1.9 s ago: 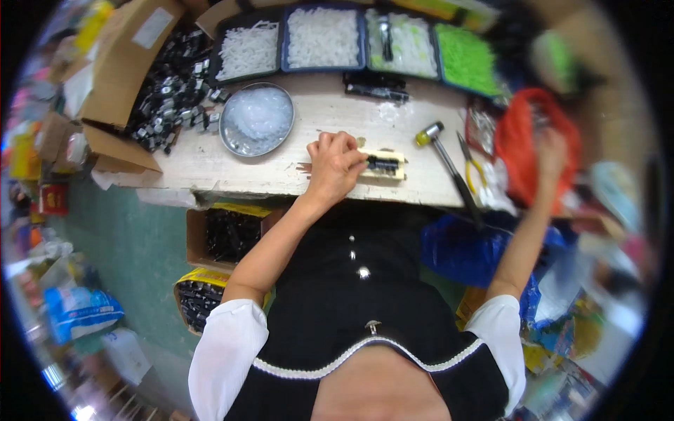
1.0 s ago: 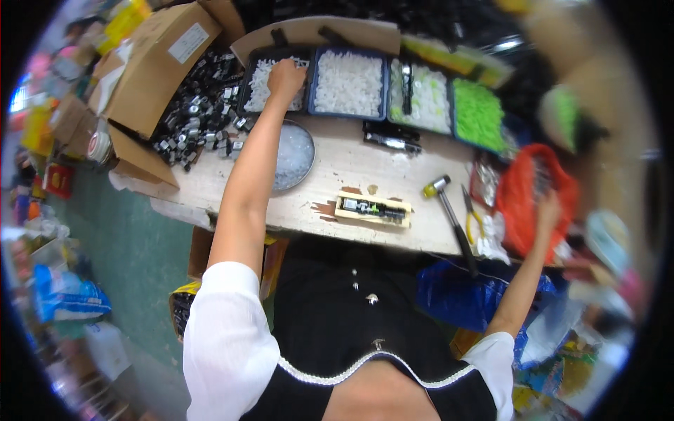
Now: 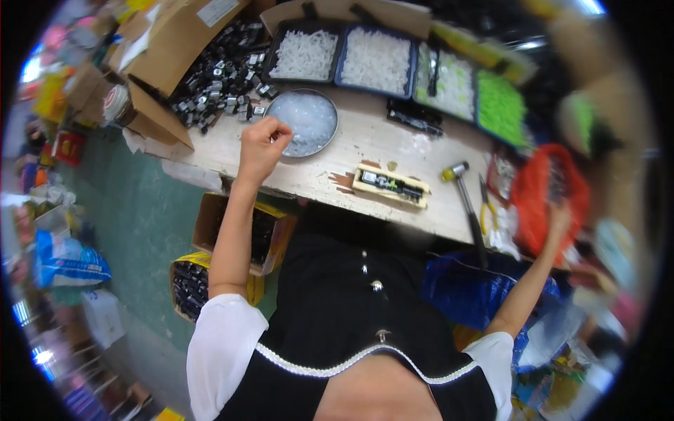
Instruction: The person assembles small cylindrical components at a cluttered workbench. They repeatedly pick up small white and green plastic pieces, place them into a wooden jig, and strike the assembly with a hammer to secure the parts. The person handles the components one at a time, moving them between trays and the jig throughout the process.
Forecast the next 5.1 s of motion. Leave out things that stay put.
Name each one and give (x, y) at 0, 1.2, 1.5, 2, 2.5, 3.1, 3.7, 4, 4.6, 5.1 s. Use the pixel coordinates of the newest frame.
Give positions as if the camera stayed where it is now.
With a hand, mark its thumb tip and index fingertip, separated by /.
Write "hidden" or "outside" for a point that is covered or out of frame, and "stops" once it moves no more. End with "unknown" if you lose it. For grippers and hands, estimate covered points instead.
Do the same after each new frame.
small white plastic stem: (278, 135) (370, 158) (376, 162) (391, 177) hidden hidden hidden hidden hidden hidden
small grey metal cylinder: hidden (398, 165) (393, 165) (406, 180) (407, 186) (405, 185) (404, 188) (406, 187) (410, 191) (410, 191)
left hand: (288, 135)/(287, 132) (364, 161)/(364, 156) (371, 166)/(371, 159) (387, 180)/(393, 172) (386, 188)/(391, 174) (387, 187)/(390, 175) (386, 189)/(386, 188) stops
right hand: (554, 203)/(562, 197) (406, 176)/(407, 165) (404, 176)/(404, 167) (407, 188)/(410, 176) (422, 196)/(424, 186) (418, 195)/(418, 185) (427, 202)/(414, 189) (428, 202)/(415, 193) (505, 73)/(500, 66) (508, 18)/(513, 23)

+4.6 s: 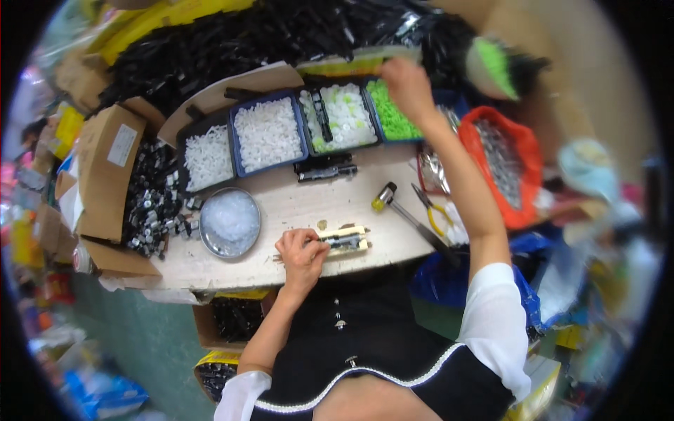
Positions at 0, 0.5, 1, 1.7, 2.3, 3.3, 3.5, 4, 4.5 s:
black plastic cover shell: hidden hidden (373, 72) (372, 102) (394, 95) (310, 243) (310, 244) (332, 241) (332, 241)
bunch of black plastic cover shells: hidden hidden (371, 68) (380, 98) (387, 106) stops
right hand: (389, 75)/(381, 71) (373, 13)/(381, 14) (377, 67)/(374, 62) (386, 84)/(384, 76) (392, 85)/(395, 82) (313, 250)/(305, 237) (313, 252)/(304, 235) (393, 213)/(394, 200) (401, 209)/(401, 198)

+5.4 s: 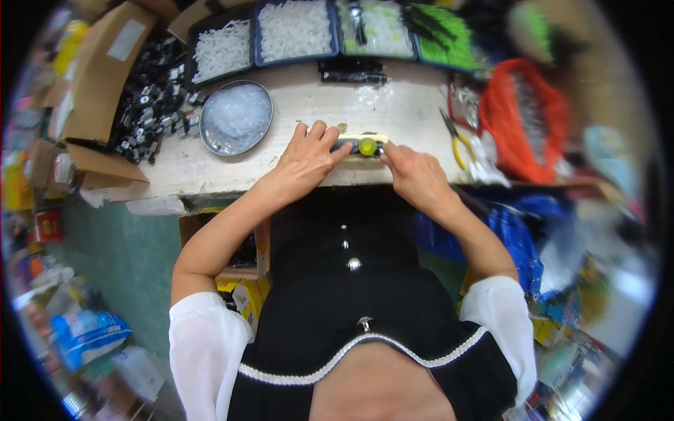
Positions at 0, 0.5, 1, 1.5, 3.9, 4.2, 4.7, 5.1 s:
yellow-faced hammer with black grip: (413, 173) (418, 166) (419, 162) (377, 145) (433, 142) stops
black plastic cover shell: (353, 146) (353, 144) (348, 146) (352, 86) stops
long black plastic half casing: (358, 22) (358, 22) (358, 22) (358, 22) (358, 22) (358, 22) outside (354, 78)
left hand: (322, 156)/(350, 143) (324, 154)/(350, 142) (319, 147)/(343, 126) (319, 156)/(307, 113) (320, 101)/(321, 95) (193, 148)/(186, 140) (207, 134)/(200, 128) (204, 139)/(199, 135)
right hand: (388, 160)/(393, 156) (386, 152)/(395, 149) (390, 150)/(396, 148) (348, 127)/(346, 122) (355, 17)/(362, 11) (366, 1)/outside outside (360, 87)/(351, 79)

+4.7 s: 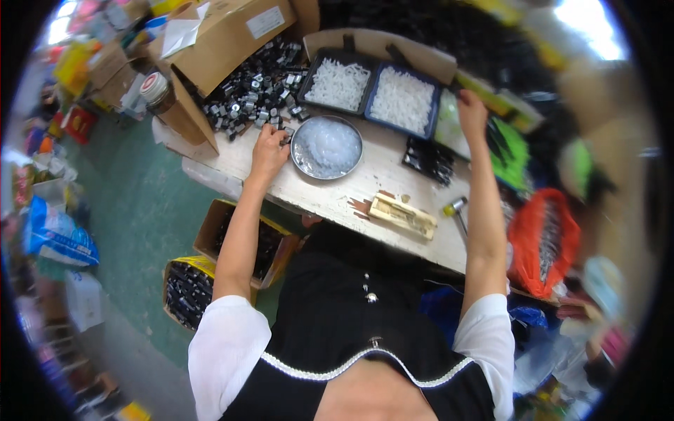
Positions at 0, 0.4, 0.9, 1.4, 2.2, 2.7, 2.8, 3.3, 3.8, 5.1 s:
long black plastic half casing: (463, 99) (435, 164) (405, 215) (399, 211) (396, 210) (399, 212) (405, 210) (431, 291) hidden hidden
small silver and black cap: (284, 138) (283, 141) (257, 154) (378, 201) (375, 181) (354, 184) (350, 188) (353, 214) (374, 227) (361, 199)
left hand: (289, 146)/(286, 137) (285, 148)/(282, 143) (260, 157)/(256, 148) (374, 208)/(381, 196) (368, 186)/(372, 177) (347, 188)/(351, 177) (343, 192)/(348, 181) (342, 213)/(348, 201) (364, 225)/(370, 215) (363, 207)/(360, 196)
right hand: (461, 99)/(461, 91) (432, 172)/(429, 163) (383, 226)/(379, 206) (410, 206)/(401, 202) (402, 215)/(404, 209) (408, 219)/(408, 217) (410, 217)/(414, 217) (440, 289)/(432, 293) (455, 263)/(457, 263) (380, 27)/(379, 25)

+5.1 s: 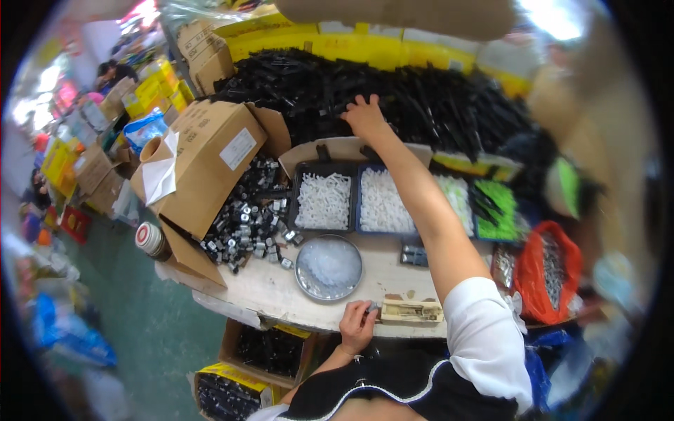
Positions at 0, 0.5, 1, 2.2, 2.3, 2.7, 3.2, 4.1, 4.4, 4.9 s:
small silver and black cap: (372, 306) (373, 307) (373, 303) (365, 296) (367, 297) (392, 304) (391, 305) (385, 304) stops
long black plastic half casing: hidden (388, 86) (387, 158) (408, 305) (408, 305) (412, 308) stops
long black plastic half casing: hidden (388, 88) (386, 192) (379, 195) stops
left hand: (375, 310)/(370, 302) (376, 308)/(371, 301) (375, 306)/(371, 298) (368, 300)/(365, 292) (371, 302)/(368, 293) (390, 309)/(393, 299) (387, 303)/(385, 301) (398, 211)/(386, 206) (397, 208)/(387, 206) (390, 205)/(389, 201)
right hand: (351, 121)/(349, 118) (377, 101)/(373, 87) (404, 175)/(401, 156) (401, 321)/(391, 305) (402, 319)/(391, 305) (415, 303)/(411, 296) (413, 303)/(410, 299) (448, 289)/(447, 283) (503, 265)/(502, 258) (499, 262)/(496, 258)

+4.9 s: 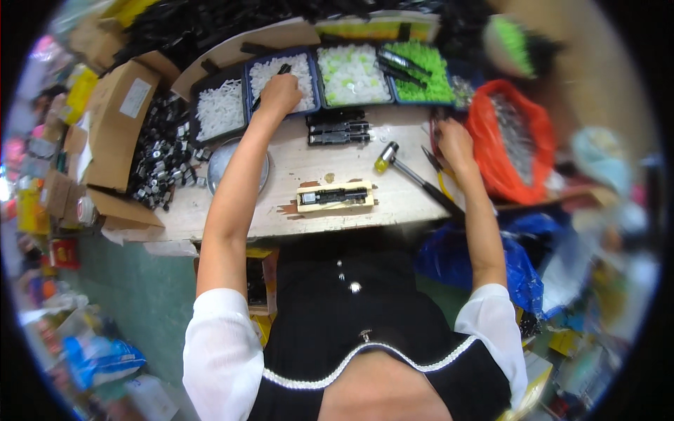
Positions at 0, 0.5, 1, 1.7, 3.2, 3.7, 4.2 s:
small translucent white plastic piece: hidden (283, 79) (333, 175) (326, 192) hidden hidden hidden
thin metal strip: hidden (446, 123) (371, 169) (330, 190) hidden hidden hidden
left hand: (294, 94)/(294, 91) (286, 79)/(286, 76) (329, 177)/(331, 169) (328, 197)/(328, 180) (323, 195)/(317, 188) (381, 132)/(382, 130) (384, 124)/(387, 122)
right hand: (445, 135)/(441, 131) (449, 132)/(449, 130) (375, 163)/(372, 163) (332, 187)/(334, 187) (342, 181)/(341, 177) (455, 139)/(454, 133) (452, 134)/(451, 127)

